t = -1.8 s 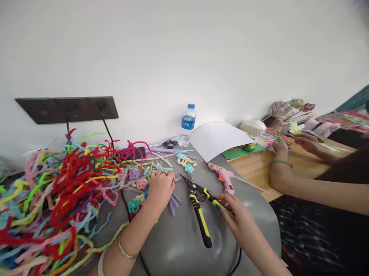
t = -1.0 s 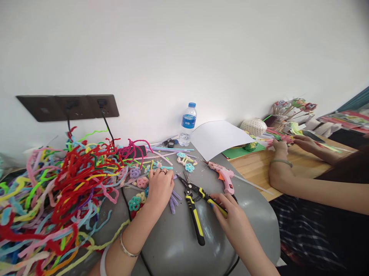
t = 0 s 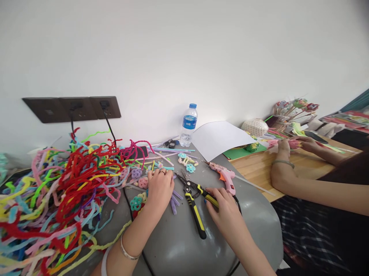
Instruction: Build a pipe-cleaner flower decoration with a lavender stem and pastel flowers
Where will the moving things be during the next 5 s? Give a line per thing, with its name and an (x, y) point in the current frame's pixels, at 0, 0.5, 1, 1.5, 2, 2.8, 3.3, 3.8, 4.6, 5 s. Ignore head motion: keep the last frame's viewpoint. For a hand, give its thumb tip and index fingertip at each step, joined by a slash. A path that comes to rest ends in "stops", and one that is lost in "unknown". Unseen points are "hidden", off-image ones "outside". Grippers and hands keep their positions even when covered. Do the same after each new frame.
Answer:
long lavender pipe cleaner: (173, 150) (173, 150) (172, 149) (188, 120) (212, 174) (184, 178) (184, 175) (184, 178) (179, 180) (187, 185)
left hand: (169, 179)/(172, 180) (166, 163)/(163, 157) (162, 149)/(158, 145) (172, 141)/(176, 139) (171, 189)/(177, 189) (173, 204)/(179, 195) (169, 205)/(159, 183) (171, 208)/(176, 205) (175, 205)/(176, 208) (187, 219)/(190, 235)
right hand: (209, 199)/(204, 192) (221, 199)/(214, 188) (239, 211)/(230, 200) (211, 190)/(204, 181) (211, 170)/(200, 179) (203, 199)/(187, 181) (200, 190)/(199, 175) (195, 193)/(188, 193) (190, 190)/(180, 182) (179, 189)/(179, 196)

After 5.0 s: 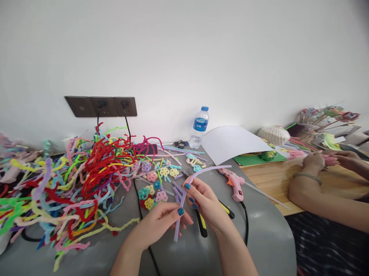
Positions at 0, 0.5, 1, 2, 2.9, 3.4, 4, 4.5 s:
long lavender pipe cleaner: (192, 177) (213, 186) (217, 214) (218, 201) (216, 200) (200, 206) (197, 198) (208, 221)
left hand: (189, 209)/(191, 225) (185, 197)/(180, 206) (173, 189)/(169, 199) (170, 202)/(178, 206) (174, 202)/(175, 204) (190, 222)/(184, 226) (186, 207)/(176, 212) (173, 193)/(169, 203)
right hand: (184, 181)/(184, 189) (185, 185)/(183, 191) (182, 197)/(178, 201) (191, 194)/(188, 201) (193, 194)/(193, 196) (185, 214)/(188, 215) (181, 202)/(185, 204) (178, 205)/(179, 210)

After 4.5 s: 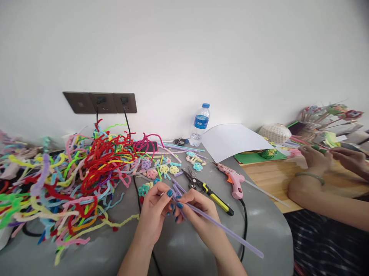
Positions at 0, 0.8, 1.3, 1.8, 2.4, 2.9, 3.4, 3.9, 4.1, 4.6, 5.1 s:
black and yellow pliers: (199, 189) (199, 189) (199, 189) (199, 189) (199, 189) (199, 189) (201, 196) (215, 192) (231, 192) (202, 205) (204, 206)
long lavender pipe cleaner: (208, 218) (206, 200) (189, 201) (189, 205) (193, 206) (191, 197) (179, 185) (174, 181) (176, 181) (180, 185) (185, 190)
left hand: (173, 190)/(169, 200) (173, 202)/(171, 205) (192, 221)/(183, 222) (190, 218)/(182, 220) (184, 200)/(178, 204) (181, 196)/(177, 201) (174, 189)/(169, 192) (169, 188)/(164, 191) (170, 186)/(166, 186) (173, 184)/(171, 187) (178, 184)/(177, 188)
right hand: (177, 202)/(179, 207) (190, 196)/(191, 202) (176, 210)/(187, 215) (186, 203)/(187, 206) (186, 201)/(179, 205) (202, 194)/(195, 192) (201, 210)/(205, 187) (218, 207)/(218, 187) (222, 206)/(220, 188) (211, 221)/(199, 203) (210, 221)/(201, 208)

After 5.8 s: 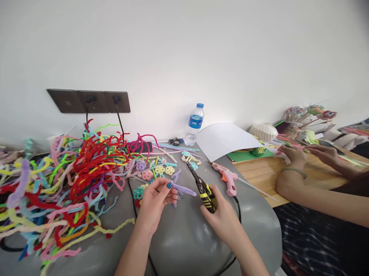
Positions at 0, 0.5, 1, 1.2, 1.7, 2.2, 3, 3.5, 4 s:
black and yellow pliers: (205, 192) (194, 180) (197, 183) stops
long lavender pipe cleaner: (182, 189) (175, 186) (181, 192) (186, 195) (185, 197) (189, 195) (170, 201) (161, 197) (160, 194)
left hand: (175, 183)/(171, 185) (172, 196)/(167, 197) (177, 204)/(174, 203) (180, 206)/(177, 206) (181, 205)/(171, 206) (179, 201)/(176, 199) (154, 204)/(157, 203) (145, 201)/(146, 200) (144, 200)/(145, 200)
right hand: (204, 205)/(202, 194) (193, 187)/(200, 173) (192, 184)/(187, 179) (183, 192)/(182, 196) (180, 196)/(181, 201) (186, 194)/(184, 195) (180, 180)/(173, 181) (179, 180)/(176, 183) (185, 156)/(181, 155)

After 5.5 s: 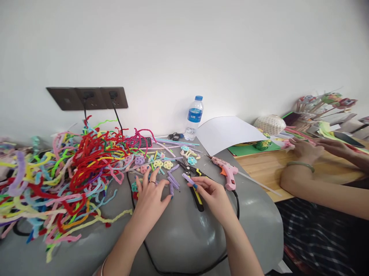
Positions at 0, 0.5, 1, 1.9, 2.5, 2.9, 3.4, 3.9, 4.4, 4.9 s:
long lavender pipe cleaner: (189, 179) (171, 180) (174, 182) (180, 185) (181, 185) (180, 182) (182, 184) (181, 187) (173, 188) (174, 189)
short lavender pipe cleaner piece: (174, 180) (175, 186) (176, 190) (176, 192) (176, 196) stops
left hand: (163, 193)/(168, 186) (167, 192)/(172, 182) (164, 193)/(173, 185) (161, 189)/(174, 180) (166, 184)/(171, 183) (170, 188)/(171, 191) (170, 187)/(173, 191) (162, 184)/(170, 175) (160, 188)/(169, 180) (163, 189)/(170, 180)
right hand: (192, 184)/(189, 181) (179, 180)/(174, 181) (182, 185)/(181, 187) (184, 190)/(185, 192) (185, 191)/(190, 194) (187, 188)/(184, 187) (188, 190)/(187, 192) (190, 191)/(192, 194) (186, 193)/(184, 197) (184, 195)/(182, 201)

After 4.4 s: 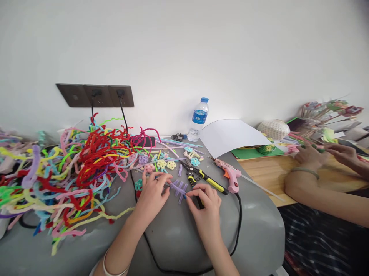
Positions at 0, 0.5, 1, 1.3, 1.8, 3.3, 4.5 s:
long lavender pipe cleaner: (176, 188) (178, 189) (179, 189) (190, 173) (172, 176) stops
left hand: (163, 187)/(172, 179) (166, 188)/(173, 179) (166, 189)/(173, 182) (166, 186)/(172, 186) (163, 182)/(168, 184) (173, 199)/(175, 197) (174, 198)/(176, 198)
right hand: (189, 193)/(187, 197) (187, 195)/(185, 201) (188, 196)/(187, 202) (200, 183)/(200, 186) (179, 160)/(175, 160) (177, 193)/(182, 198) (180, 196)/(184, 202)

